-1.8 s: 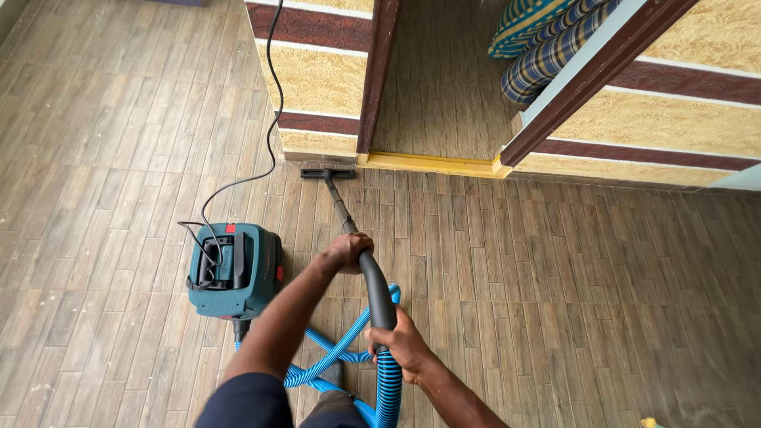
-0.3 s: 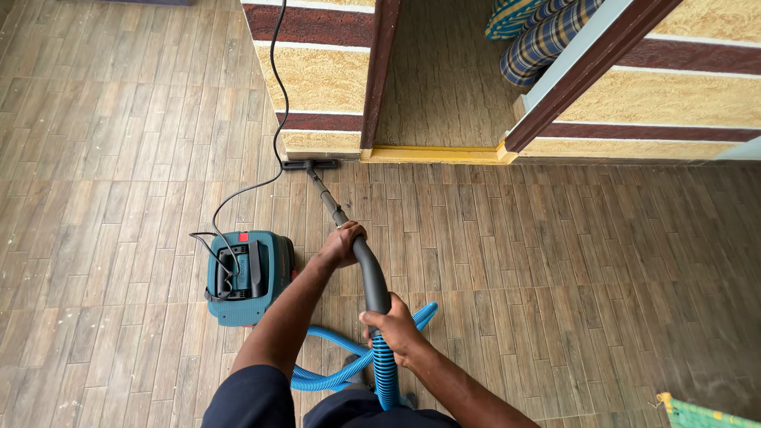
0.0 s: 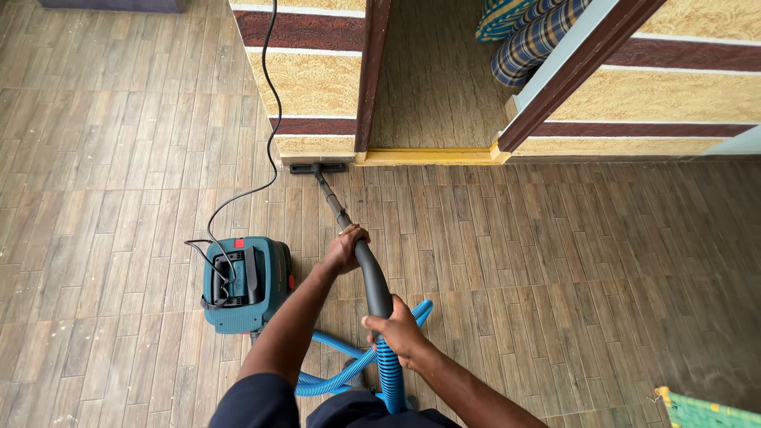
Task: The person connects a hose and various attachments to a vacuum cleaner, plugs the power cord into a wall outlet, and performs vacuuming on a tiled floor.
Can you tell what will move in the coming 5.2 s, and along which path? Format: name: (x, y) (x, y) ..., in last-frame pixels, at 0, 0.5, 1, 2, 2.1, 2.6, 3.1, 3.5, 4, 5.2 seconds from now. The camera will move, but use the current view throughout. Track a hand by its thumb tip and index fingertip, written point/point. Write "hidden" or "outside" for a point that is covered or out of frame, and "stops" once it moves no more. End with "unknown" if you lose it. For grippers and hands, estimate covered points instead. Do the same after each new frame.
black vacuum wand with floor nozzle and blue hose: (347, 225) (357, 225) (393, 234) (545, 240) (563, 246) (642, 287) (642, 280) (620, 227) (602, 195) (658, 222)
left hand: (366, 255)/(366, 241) (376, 256)/(378, 242) (408, 259)/(408, 246) (542, 267)/(543, 257) (560, 275)/(562, 264) (620, 319)/(628, 311) (607, 310)/(620, 304) (592, 258)/(603, 252) (589, 239)/(599, 230) (648, 259)/(651, 247)
right hand: (364, 322)/(373, 307) (374, 321)/(383, 309) (430, 330)/(435, 312) (591, 333)/(589, 322) (602, 339)/(600, 331) (650, 373)/(650, 375) (639, 366)/(636, 359) (607, 289)/(609, 284) (621, 280)/(623, 268) (734, 321)/(729, 299)

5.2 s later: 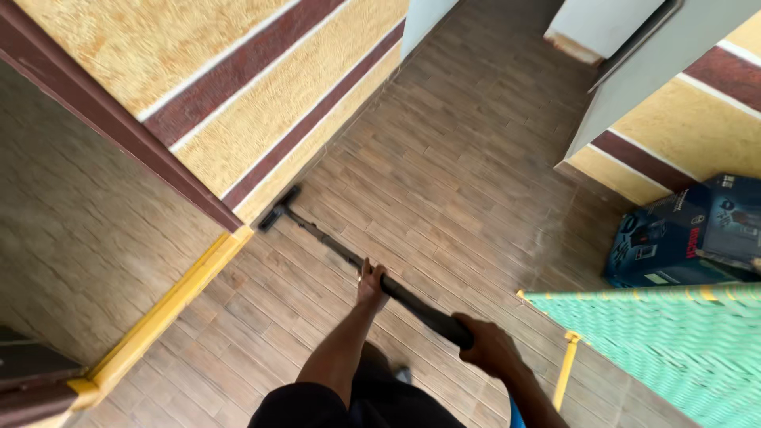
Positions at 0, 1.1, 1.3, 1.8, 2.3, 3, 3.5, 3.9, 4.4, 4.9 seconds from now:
black vacuum wand with floor nozzle and blue hose: (359, 264) (438, 134) (449, 122) (479, 86) (499, 60) (486, 47) (477, 93) (503, 118) (477, 80) (468, 36)
left hand: (391, 283)/(384, 271) (457, 156)/(456, 148) (466, 147)/(465, 139) (492, 113)/(491, 104) (515, 85)/(516, 77) (489, 86)/(492, 80) (477, 130)/(477, 124) (504, 154)/(505, 152) (472, 122)/(480, 103) (467, 78)/(470, 64)
right hand: (463, 356)/(450, 317) (540, 172)/(533, 152) (553, 150)/(545, 133) (576, 108)/(569, 94) (592, 82)/(591, 72) (555, 84)/(549, 80) (545, 142)/(543, 136) (558, 182)/(569, 172) (496, 124)/(504, 126) (507, 69)/(503, 55)

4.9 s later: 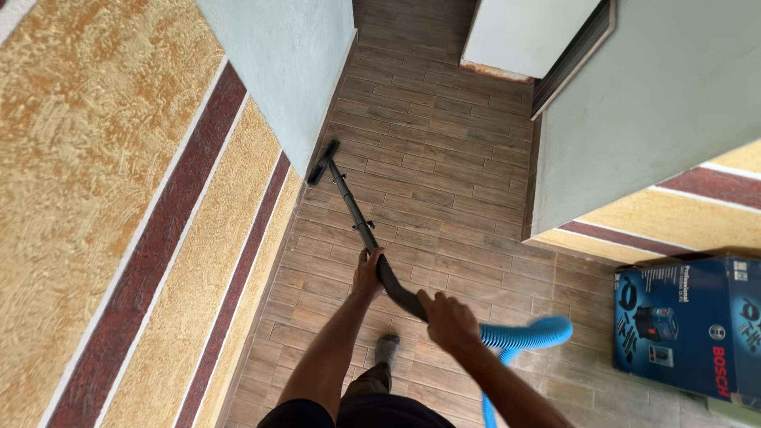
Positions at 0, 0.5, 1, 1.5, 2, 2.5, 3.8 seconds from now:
black vacuum wand with floor nozzle and blue hose: (367, 238) (388, 205) (459, 237) (404, 217) (409, 219) (447, 240) (450, 39)
left hand: (387, 268)/(386, 249) (417, 243)/(407, 215) (472, 286)/(478, 268) (422, 256)/(421, 242) (429, 252)/(431, 237) (467, 268)/(460, 248) (437, 81)/(446, 50)
right hand: (433, 319)/(421, 291) (468, 272)/(458, 252) (508, 362)/(508, 333) (460, 317)/(456, 285) (460, 315)/(466, 289) (466, 347)/(476, 336) (438, 66)/(447, 72)

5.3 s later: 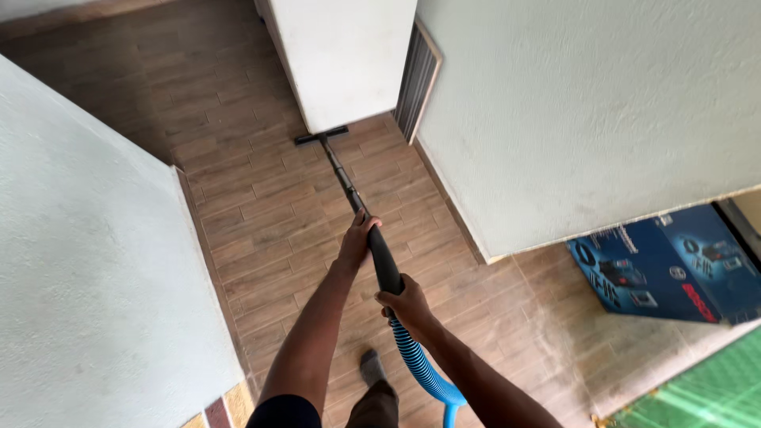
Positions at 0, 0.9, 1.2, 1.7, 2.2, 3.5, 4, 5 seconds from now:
black vacuum wand with floor nozzle and blue hose: (361, 212) (375, 231) (376, 219) (378, 239) (378, 249) (373, 220) (384, 238) (361, 218)
left hand: (373, 238)/(378, 226) (391, 254)/(395, 244) (394, 244)/(399, 238) (395, 271)/(400, 259) (395, 281)/(398, 267) (389, 244)/(391, 232) (405, 265)/(408, 255) (369, 245)/(376, 225)
right hand: (377, 298)/(387, 290) (396, 329)/(405, 307) (393, 312)/(399, 297) (400, 346)/(411, 320) (406, 361)/(416, 332) (399, 314)/(406, 290) (417, 337)/(425, 314) (384, 307)/(389, 286)

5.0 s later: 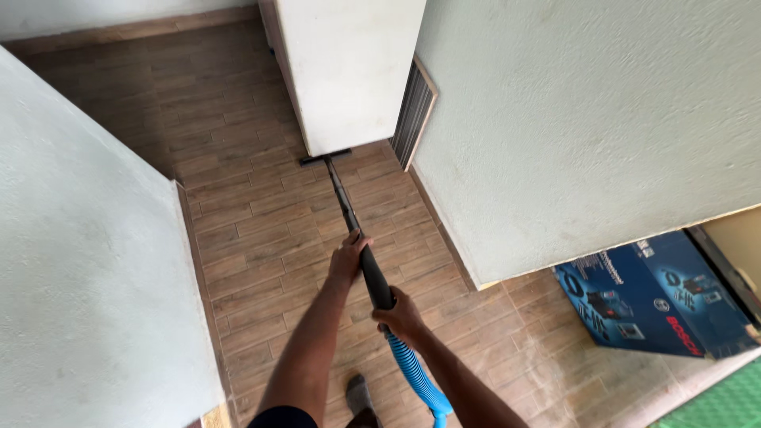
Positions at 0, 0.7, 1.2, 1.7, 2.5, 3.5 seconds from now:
black vacuum wand with floor nozzle and blue hose: (354, 229) (375, 263) (370, 235) (401, 265) (468, 226) (492, 264)
left hand: (360, 257)/(368, 238) (390, 294)/(397, 281) (386, 274)/(391, 250) (423, 307)/(425, 293) (481, 253)/(486, 242) (501, 300)/(512, 284)
right hand: (372, 315)/(379, 296) (402, 369)/(410, 345) (391, 321)/(399, 304) (426, 367)/(438, 344) (505, 297)/(508, 281) (536, 346)/(538, 333)

